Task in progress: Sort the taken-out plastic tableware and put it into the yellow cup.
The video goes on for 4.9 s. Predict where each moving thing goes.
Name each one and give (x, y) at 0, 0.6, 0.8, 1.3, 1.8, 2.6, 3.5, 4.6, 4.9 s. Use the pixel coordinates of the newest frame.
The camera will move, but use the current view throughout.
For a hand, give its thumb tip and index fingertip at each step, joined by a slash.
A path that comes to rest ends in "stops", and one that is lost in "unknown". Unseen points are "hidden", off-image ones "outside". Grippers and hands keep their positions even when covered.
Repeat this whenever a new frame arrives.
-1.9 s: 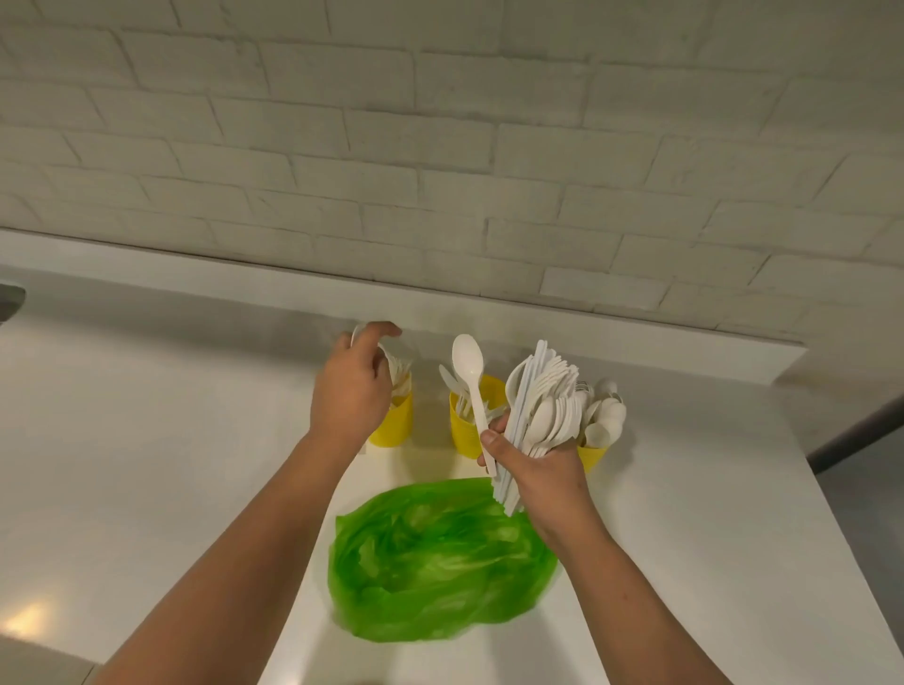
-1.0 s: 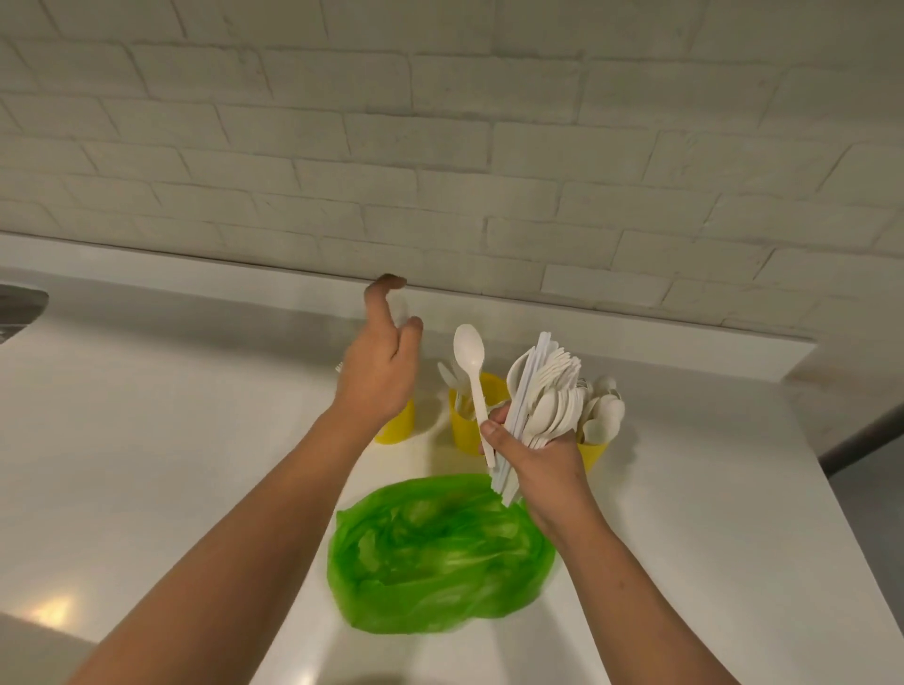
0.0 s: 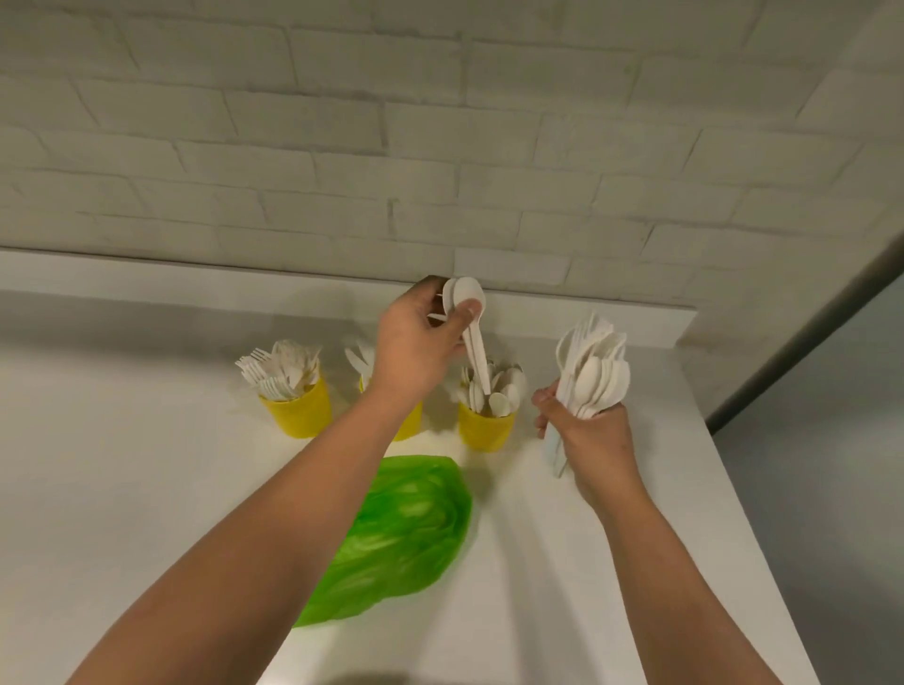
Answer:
bundle of mixed white plastic cutlery: (588, 384) (598, 400) (594, 396) (584, 406) (568, 409) (571, 417) (544, 426) (529, 368) (526, 371)
pair of white plastic spoons: (470, 322) (509, 382) hidden hidden hidden hidden hidden hidden hidden
bunch of white plastic knives: hidden (585, 398) (583, 394) (576, 391) (551, 402) (542, 391) (530, 398) (423, 297) (381, 304)
left hand: (471, 304)/(464, 302) (502, 370)/(500, 374) (508, 368)/(500, 370) (581, 359)/(578, 319) (546, 369)/(544, 346) (534, 350)/(537, 327) (525, 348)/(530, 323) (410, 241)/(394, 221) (387, 269)/(366, 243)
right hand: (539, 396)/(544, 403) (551, 406)/(557, 407) (550, 399)/(554, 402) (557, 425)/(535, 431) (536, 422)/(523, 431) (554, 400)/(509, 418) (507, 421)/(487, 422) (499, 363)/(491, 383) (493, 366)/(485, 382)

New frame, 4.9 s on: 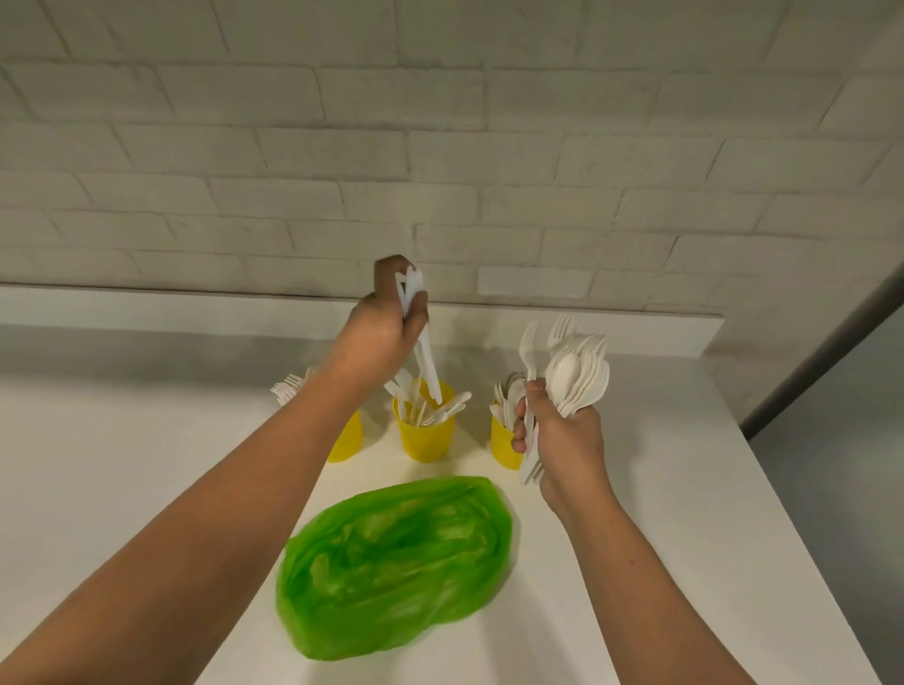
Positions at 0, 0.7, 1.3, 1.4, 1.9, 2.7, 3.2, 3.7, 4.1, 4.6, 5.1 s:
bundle of mixed white plastic cutlery: (565, 388) (528, 393) (503, 409) (503, 408) (479, 423) (454, 423) (427, 420) (444, 425) (434, 421) stops
bunch of white plastic knives: (421, 328) (423, 382) (438, 401) stops
pair of white plastic forks: hidden hidden hidden hidden (445, 376) (408, 393) (374, 408) (277, 333) (301, 361) (308, 371) hidden
left hand: (421, 292)/(400, 268) (438, 357)/(430, 353) (450, 379)/(437, 386) (448, 373)/(437, 378) (442, 355)/(455, 337) (401, 372)/(399, 359) (372, 391)/(381, 382) (272, 309)/(280, 312) (302, 334)/(302, 344) (306, 364)/(315, 345) (321, 370)/(327, 376)
right hand: (531, 385)/(523, 401) (490, 392)/(487, 392) (465, 406)/(459, 412) (465, 409)/(457, 414) (441, 420)/(430, 416) (411, 425)/(412, 423) (385, 423)/(380, 420) (405, 427)/(398, 437) (396, 425)/(391, 437) stops

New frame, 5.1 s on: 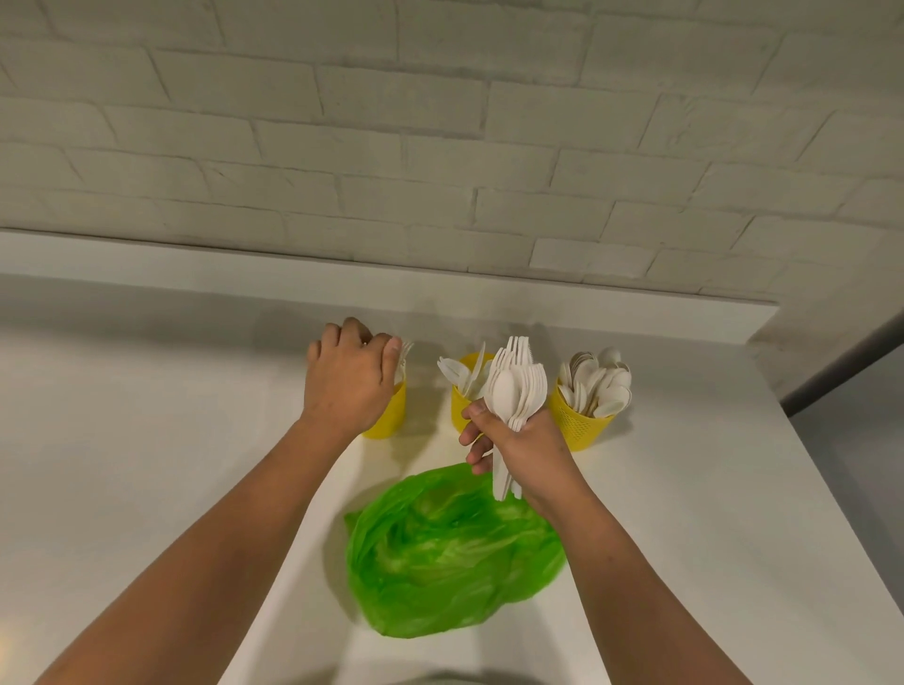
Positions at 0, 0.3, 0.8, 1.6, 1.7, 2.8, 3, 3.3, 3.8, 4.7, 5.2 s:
bundle of mixed white plastic cutlery: (513, 403) (506, 406) (502, 407) (470, 386) (471, 384) (444, 397) (444, 400) (442, 401) (440, 407) (424, 422) (430, 408)
white plastic knife: hidden hidden hidden hidden hidden (462, 342) (463, 347) (467, 351) (479, 364) (536, 275) (529, 304)
left hand: (389, 342)/(386, 347) (387, 349)/(382, 328) (462, 360)/(452, 331) (506, 386)/(498, 381) (515, 395)/(514, 372) (463, 398)/(486, 401) (471, 385)/(480, 408) (468, 394)/(467, 419) (469, 407)/(471, 428) (450, 421)/(454, 431) (451, 409)/(452, 424)
right hand: (473, 406)/(466, 415) (462, 416)/(455, 419) (488, 443)/(479, 438) (448, 457)/(466, 461) (444, 459)/(458, 465) (489, 357)/(477, 362) (484, 362)/(480, 351) (500, 338)/(478, 342) (489, 329)/(488, 339) (620, 214)/(608, 218) (605, 254)/(592, 260)

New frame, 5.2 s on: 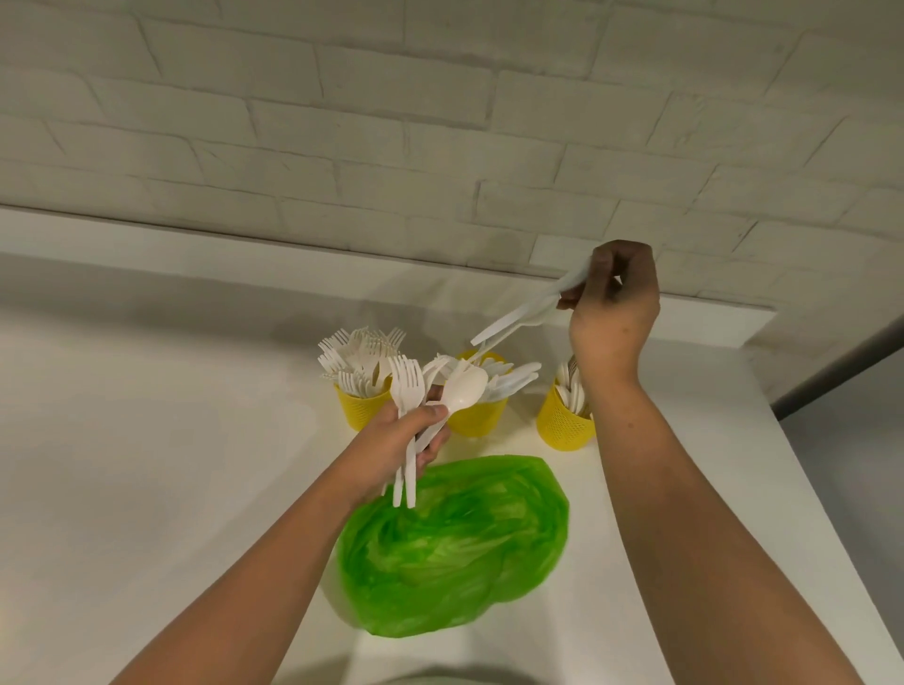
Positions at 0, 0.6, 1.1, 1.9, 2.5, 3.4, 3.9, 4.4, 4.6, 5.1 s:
bundle of mixed white plastic cutlery: (427, 407) (440, 384) (414, 386) (436, 385) (428, 370) (419, 375) (410, 385) (410, 396) (416, 395) (413, 388)
white plastic knife: (531, 304) (522, 298) (511, 335) hidden hidden hidden hidden hidden hidden hidden
bunch of white plastic forks: hidden hidden hidden hidden (476, 359) (495, 362) (472, 365) (495, 366) (485, 364) (482, 356)
left hand: (448, 408)/(449, 424) (469, 383)/(448, 414) (443, 387)/(434, 404) (468, 396)/(465, 392) (459, 385)/(423, 330) (439, 365)/(458, 386) (445, 364)/(473, 392) (429, 397)/(473, 412) (433, 394)/(461, 440) (428, 388)/(458, 413)
right hand: (611, 256)/(598, 261) (594, 255)/(583, 259) (542, 290)/(536, 295) (483, 324)/(470, 302) (428, 381)/(444, 367) (469, 346)/(479, 367) (458, 347)/(453, 363) (470, 348)/(481, 348) (438, 371)/(445, 383) (446, 361)/(442, 385)

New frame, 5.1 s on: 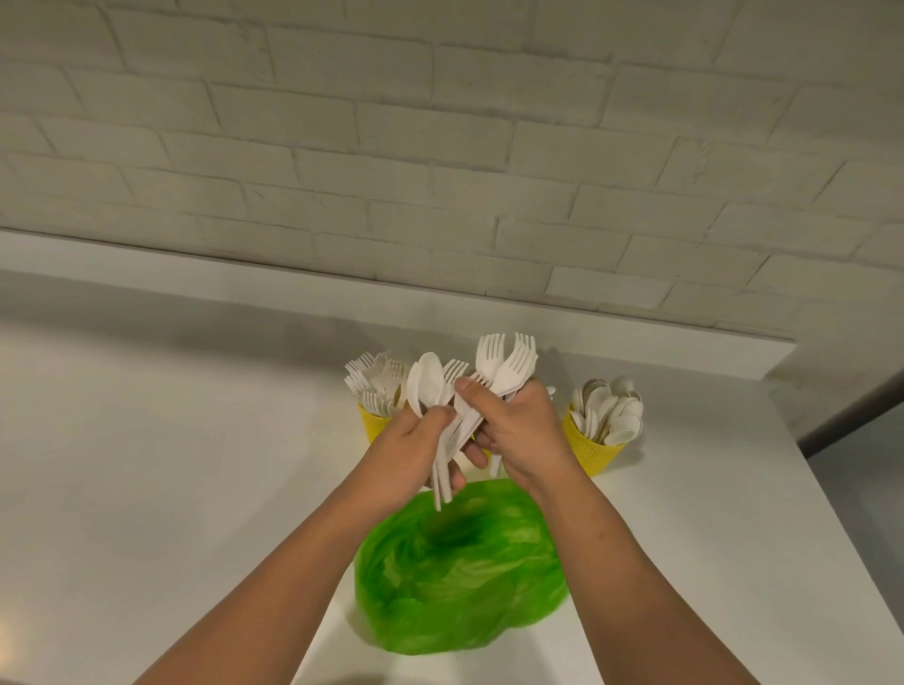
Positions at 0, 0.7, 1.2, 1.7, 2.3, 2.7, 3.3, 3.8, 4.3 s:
bundle of mixed white plastic cutlery: (432, 407) (434, 392) (400, 379) (355, 385) (324, 366) (309, 361) (321, 345) (327, 344) (306, 340)
bunch of white plastic forks: (497, 379) (510, 364) (504, 349) (494, 355) (456, 350) (432, 345) (398, 370) (385, 370) (378, 381)
left hand: (446, 407)/(474, 431) (451, 388)/(477, 437) (416, 380)/(432, 411) (381, 378)/(403, 404) (350, 365)/(365, 384) (329, 361)/(342, 379) (356, 340)/(357, 337) (362, 336)/(358, 350) (316, 334)/(342, 354)
right hand: (463, 382)/(459, 405) (477, 355)/(469, 380) (487, 330)/(471, 349) (455, 321)/(447, 356) (413, 330)/(405, 360) (393, 327)/(409, 361) (360, 371)/(395, 361) (374, 367)/(378, 324) (374, 380)/(372, 341)

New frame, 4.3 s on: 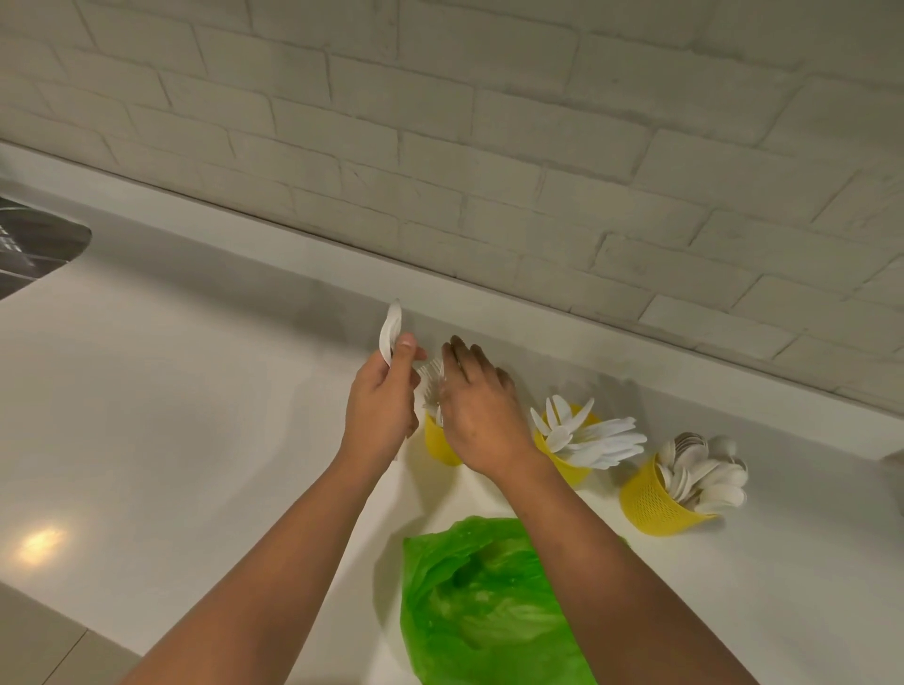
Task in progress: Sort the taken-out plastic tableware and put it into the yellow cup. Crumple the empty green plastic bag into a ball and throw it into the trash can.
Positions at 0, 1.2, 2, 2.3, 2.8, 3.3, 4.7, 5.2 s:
green plastic bag: (487, 605) (487, 605) (487, 605) (487, 605) (487, 605) (487, 605) (530, 627) (648, 599)
bundle of mixed white plastic cutlery: (391, 342) (525, 443) (649, 509) hidden hidden hidden hidden hidden
white plastic fork: hidden hidden (646, 494) (606, 414) (504, 364) (503, 391) hidden hidden
white plastic spoon: hidden (555, 430) (672, 508) (733, 490) (743, 474) (718, 482) hidden hidden
left hand: (403, 338)/(425, 362) (535, 443)/(523, 502) (635, 505)/(655, 506) (603, 411)/(609, 420) (503, 348)/(504, 321) (509, 363)/(512, 344) (509, 571)/(504, 547) (691, 662)/(703, 579)
right hand: (448, 391)/(451, 348) (546, 414)/(527, 410) (663, 506)/(669, 475) (749, 454)/(734, 422) (766, 457)/(753, 428) (733, 487)/(725, 476) (619, 623)/(613, 568) (709, 582)/(677, 590)

